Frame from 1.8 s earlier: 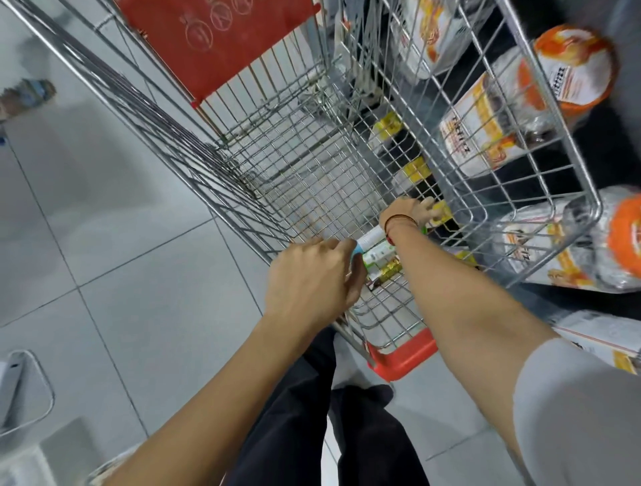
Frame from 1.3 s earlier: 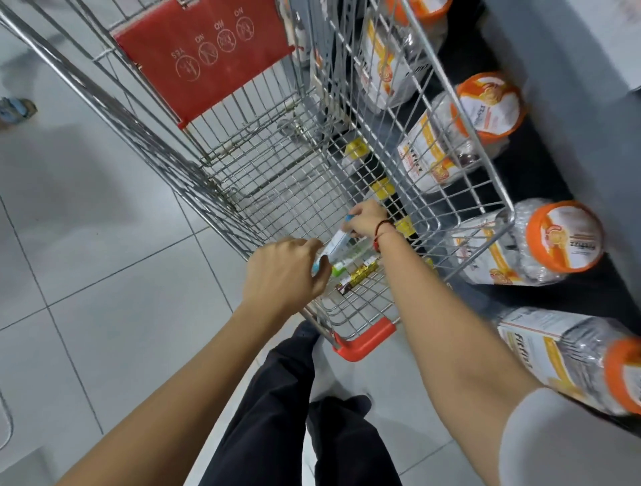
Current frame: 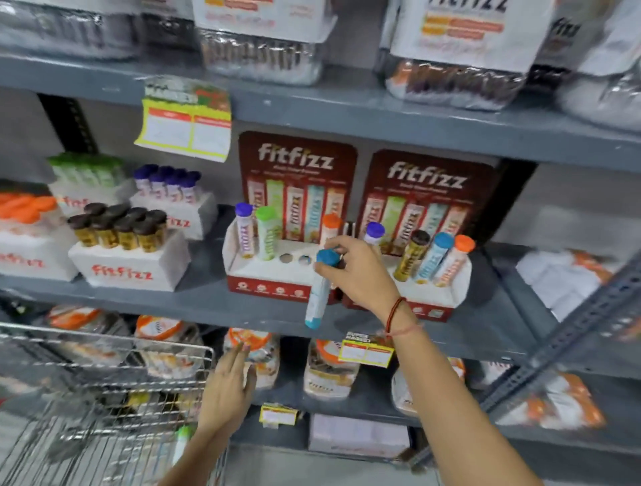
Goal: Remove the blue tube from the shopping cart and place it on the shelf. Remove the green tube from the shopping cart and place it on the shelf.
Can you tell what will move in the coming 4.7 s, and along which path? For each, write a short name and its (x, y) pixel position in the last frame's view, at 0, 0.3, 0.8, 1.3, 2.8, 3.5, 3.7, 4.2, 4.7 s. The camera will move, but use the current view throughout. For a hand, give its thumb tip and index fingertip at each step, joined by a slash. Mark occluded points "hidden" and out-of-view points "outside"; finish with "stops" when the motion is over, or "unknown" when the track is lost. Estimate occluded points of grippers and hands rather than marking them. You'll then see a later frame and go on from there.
blue-capped tube: (320, 290) (364, 269) (356, 260) (335, 259) (308, 239) stops
green-capped tube: (181, 444) (181, 444) (181, 444) (181, 444) (181, 444) (181, 444) (181, 444) (181, 444) (162, 481)
left hand: (252, 368)/(244, 354) (301, 318)/(292, 310) (299, 320)/(289, 312) (299, 322)/(291, 313) (292, 331)/(290, 303) (119, 445)/(110, 429) outside outside outside
right hand: (313, 261)/(321, 248) (369, 248)/(364, 231) (341, 237)/(353, 231) (339, 241)/(329, 236) (310, 231)/(297, 213) (140, 382)/(137, 378) (140, 450)/(141, 448) (171, 449)/(182, 439) (156, 453)/(166, 440)

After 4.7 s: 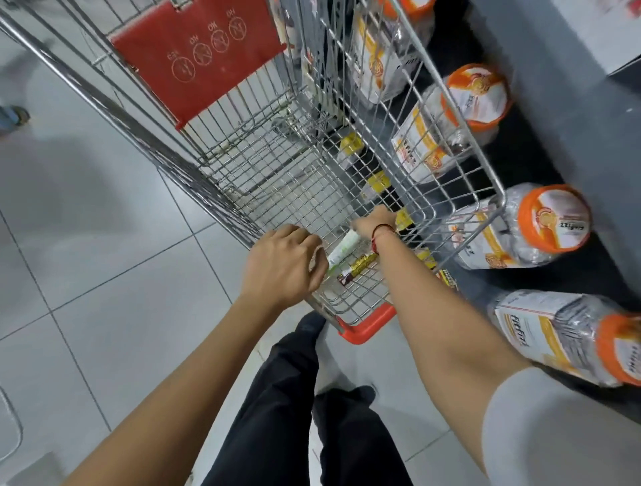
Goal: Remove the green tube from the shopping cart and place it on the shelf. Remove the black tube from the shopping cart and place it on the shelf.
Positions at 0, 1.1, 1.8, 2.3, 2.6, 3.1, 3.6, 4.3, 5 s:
green-capped tube: (345, 246) outside outside outside outside outside outside outside outside
left hand: (321, 250)/(310, 255) (627, 289)/outside outside outside outside outside outside outside (524, 256)/(542, 215)
right hand: (355, 223)/(366, 218) outside unknown

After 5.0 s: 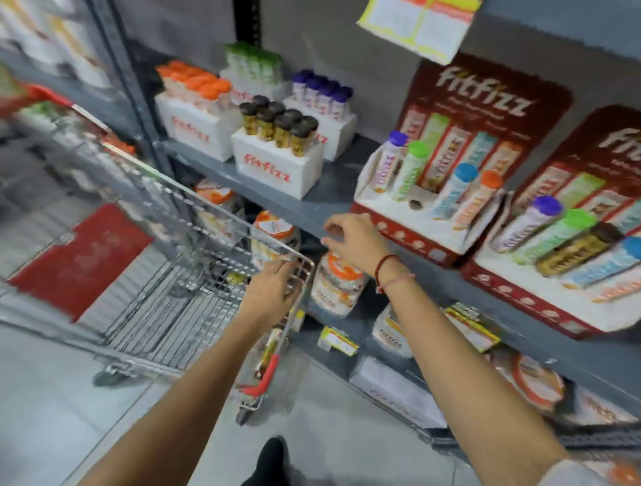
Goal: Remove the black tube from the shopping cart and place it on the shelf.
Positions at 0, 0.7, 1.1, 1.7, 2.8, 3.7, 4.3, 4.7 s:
black-capped gold tube: (267, 353) (267, 353) (267, 353) (257, 362) (307, 241) (500, 226) (482, 199) (465, 177)
left hand: (298, 282)/(297, 262) (217, 341)/(212, 334) (217, 343)/(210, 343) (217, 343)/(210, 347) (271, 289)/(265, 271) (393, 270)/(397, 250) (386, 275)/(397, 249) (384, 276)/(397, 248)
right hand: (324, 239)/(326, 233) (259, 333)/(267, 325) (265, 327)/(273, 327) (263, 328)/(267, 323) (318, 230)/(321, 220) (506, 214)/(508, 209) (487, 189)/(482, 163) (468, 165)/(455, 140)

